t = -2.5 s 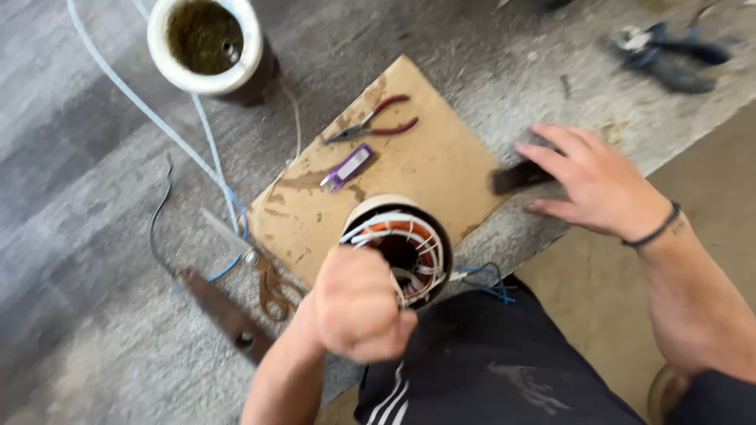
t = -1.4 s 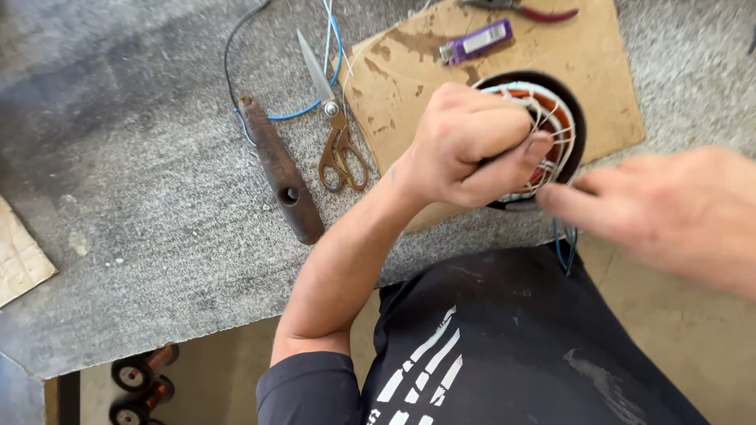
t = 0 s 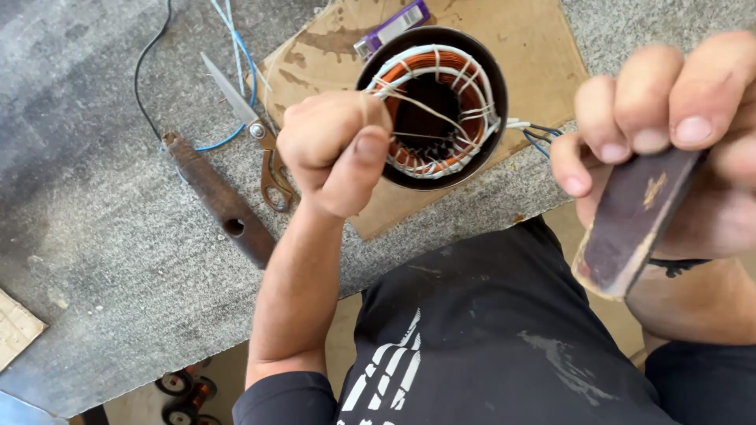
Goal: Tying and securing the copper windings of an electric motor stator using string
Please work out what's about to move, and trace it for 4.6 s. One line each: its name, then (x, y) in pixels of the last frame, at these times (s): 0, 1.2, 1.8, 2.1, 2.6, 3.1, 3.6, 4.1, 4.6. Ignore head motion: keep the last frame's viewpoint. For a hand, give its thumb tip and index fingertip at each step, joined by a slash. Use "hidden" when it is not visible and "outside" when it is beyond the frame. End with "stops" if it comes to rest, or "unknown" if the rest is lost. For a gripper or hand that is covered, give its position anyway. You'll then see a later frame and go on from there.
motor stator with copper windings: (430, 109) (448, 110) (407, 115) (409, 124) (429, 121) (435, 116) (424, 118) (421, 129) (434, 138)
flat dark brown strip tool: (638, 218) (523, 93) (482, 127) (485, 113) (492, 79) (521, 71) (484, 109) (468, 112) (510, 108)
thin white lacing string: (413, 106) (430, 102) (403, 135) (404, 134) (418, 133) (418, 132) (412, 134) (407, 138) (414, 145)
left hand: (378, 126)/(361, 166) (431, 148)/(388, 175) (404, 173)/(382, 208) (408, 174)/(383, 207) (408, 179)/(381, 207) (405, 177)/(379, 208) (404, 175)/(386, 209) (397, 182)/(382, 209) (394, 187)/(370, 211)
right hand: (729, 146)/(697, 141) (590, 66)/(557, 98) (495, 158)/(488, 161) (513, 162)/(505, 148) (538, 108)/(503, 171) (572, 101)/(519, 176) (553, 104)/(502, 158) (541, 89)/(502, 172) (672, 25)/(576, 120)

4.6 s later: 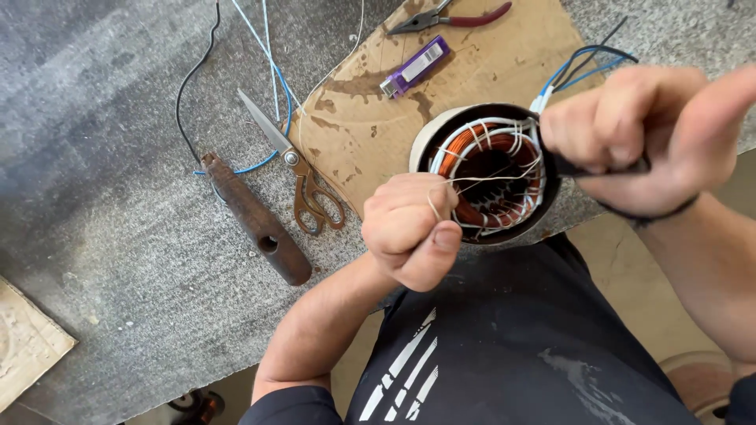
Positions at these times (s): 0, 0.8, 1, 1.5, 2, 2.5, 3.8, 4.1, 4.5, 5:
motor stator with copper windings: (487, 174) (509, 166) (506, 160) (515, 162) (507, 185) (559, 222) (513, 229) (473, 191) (482, 179) (472, 180)
flat dark brown strip tool: (597, 165) (649, 134) hidden hidden hidden (587, 132) (630, 148) stops
thin white lacing string: (467, 179) (474, 177) (476, 179) (482, 181) (483, 188) (660, 241) (570, 150) (578, 124) (577, 143) (567, 165)
left hand: (453, 222)/(419, 241) (451, 223)/(437, 247) (459, 230)/(427, 247) (456, 231)/(422, 249) (455, 248)/(436, 264) (693, 286)/(592, 284) (569, 175)/(550, 106) (524, 219)/(510, 219) (532, 220)/(516, 184) (510, 227)/(522, 202)
right hand: (744, 90)/(626, 157) (744, 61)/(617, 160) (656, 139)/(582, 194) (682, 92)/(579, 181) (673, 99)/(607, 166) (575, 130)/(580, 114) (579, 121)/(557, 133) (588, 216)/(560, 212) (650, 189)/(611, 187) (662, 169)/(626, 177)

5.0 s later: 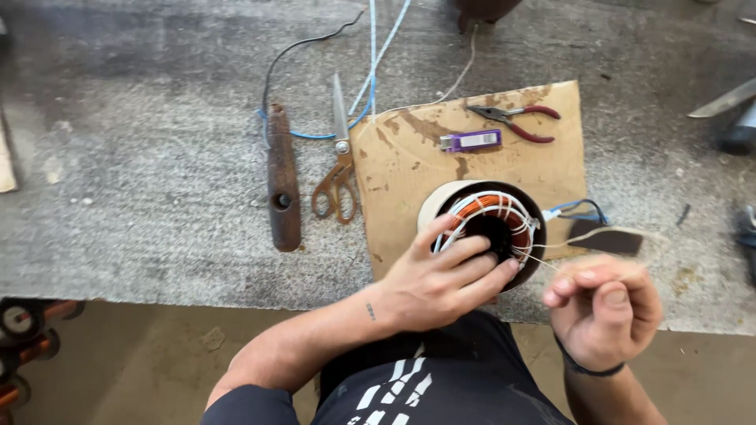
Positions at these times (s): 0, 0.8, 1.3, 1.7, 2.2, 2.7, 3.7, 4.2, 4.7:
motor stator with copper windings: (486, 233) (453, 216) (452, 216) (455, 217) (456, 217) (455, 217) (452, 209) (452, 208) (446, 213)
thin white lacing string: (553, 257) (511, 326) (502, 339) (463, 324) (445, 314) (467, 318) (442, 306) stops
left hand: (496, 280)/(512, 266) (478, 257)/(463, 259) (465, 262)/(468, 257) (460, 264)/(470, 257) (463, 267)/(470, 255) (459, 269)/(469, 254) (456, 266)/(467, 254) (451, 263)/(465, 252) (451, 272)/(460, 251)
right hand: (614, 287)/(586, 286) (537, 389)/(533, 386) (519, 270)/(524, 265) (481, 258)/(488, 255) (486, 251)/(490, 261) (484, 257)/(493, 253) (488, 254)/(490, 256) (486, 248)/(494, 251) (481, 248)/(509, 273)

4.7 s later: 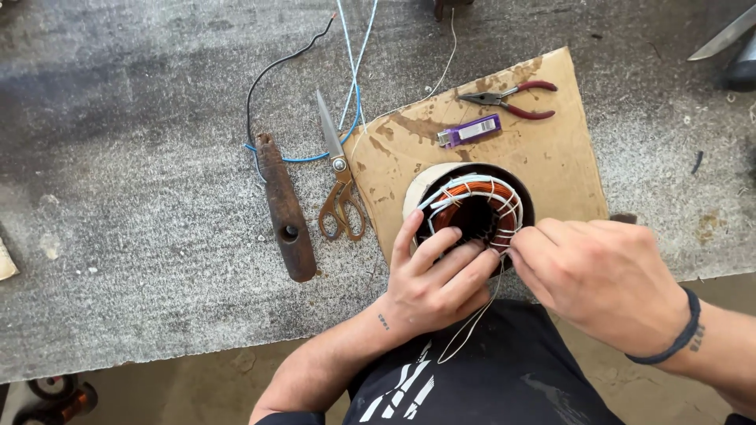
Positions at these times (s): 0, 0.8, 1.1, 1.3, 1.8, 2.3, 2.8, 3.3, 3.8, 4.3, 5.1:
motor stator with copper windings: (470, 217) (474, 218) (480, 219) (478, 216) (481, 217) (483, 216) (459, 208) (443, 217) (474, 221) (455, 211) (476, 221)
thin white lacing string: (478, 314) (478, 313) (485, 310) (491, 311) (500, 314) (517, 318) (515, 332) (514, 318) (557, 306) (552, 298) (574, 292)
left hand: (490, 280)/(492, 254) (486, 267)/(496, 253) (489, 270)/(496, 254) (487, 272)/(500, 253) (486, 266)/(498, 254) (491, 263)/(499, 255) (481, 266)/(478, 269) (491, 271)/(492, 260) (490, 274)/(496, 258) (484, 267)/(489, 256) (491, 271)/(492, 257)
right hand: (512, 245)/(547, 267) (528, 238)/(531, 250) (517, 253)/(520, 252) (516, 253)/(512, 262) (515, 246)/(540, 252) (522, 251)/(526, 248) (477, 242)/(491, 260) (457, 220)/(463, 223) (490, 222)/(510, 248) (476, 227)/(480, 232) (505, 262)/(525, 284)

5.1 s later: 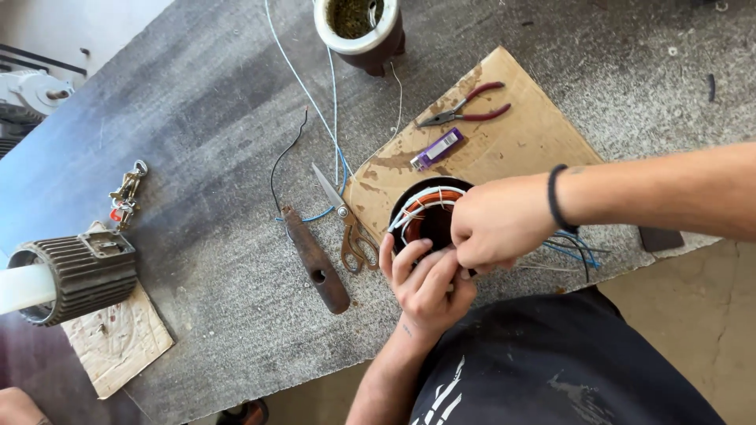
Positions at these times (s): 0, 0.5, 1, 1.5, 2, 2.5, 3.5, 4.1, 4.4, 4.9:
motor stator with copper windings: (437, 227) (439, 225) (435, 225) (433, 220) (421, 226) (427, 228) (439, 233) (432, 230) (416, 225) (436, 226)
thin white lacing string: (537, 267) hidden hidden hidden hidden hidden (457, 241) (431, 217) (434, 205) (439, 182)
left hand: (465, 266)/(462, 254) (459, 267)/(461, 267) (465, 270)/(466, 262) (466, 269)/(469, 254) (466, 269)/(468, 256) (458, 269)/(458, 272) (454, 270)/(464, 255) stops
right hand: (463, 255)/(490, 271) (452, 271)/(458, 267) (435, 243)/(449, 260) (427, 225)/(433, 250) (421, 229)/(435, 239) (415, 243)/(436, 251) (413, 159)/(439, 181) (426, 243)/(442, 196) (412, 236)/(452, 229) (418, 137)/(464, 138)

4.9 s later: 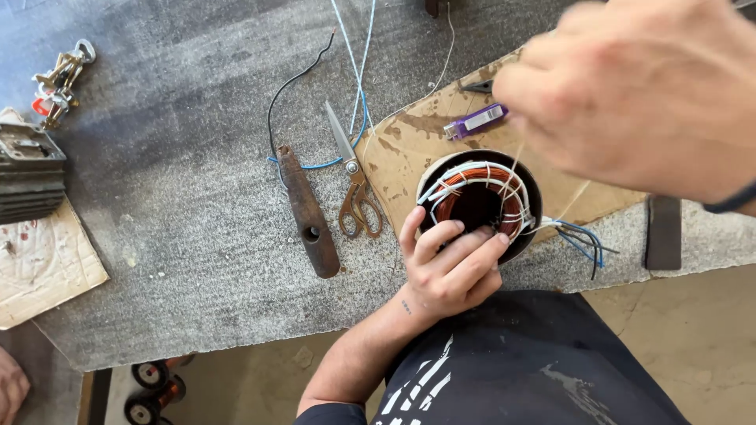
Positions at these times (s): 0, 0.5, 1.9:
motor stator with copper windings: (478, 207) (455, 203) (448, 197)
thin white lacing string: (517, 159) (564, 93) (570, 155)
right hand: (509, 98)/(566, 114) (491, 207)/(521, 216) (458, 199)/(475, 206)

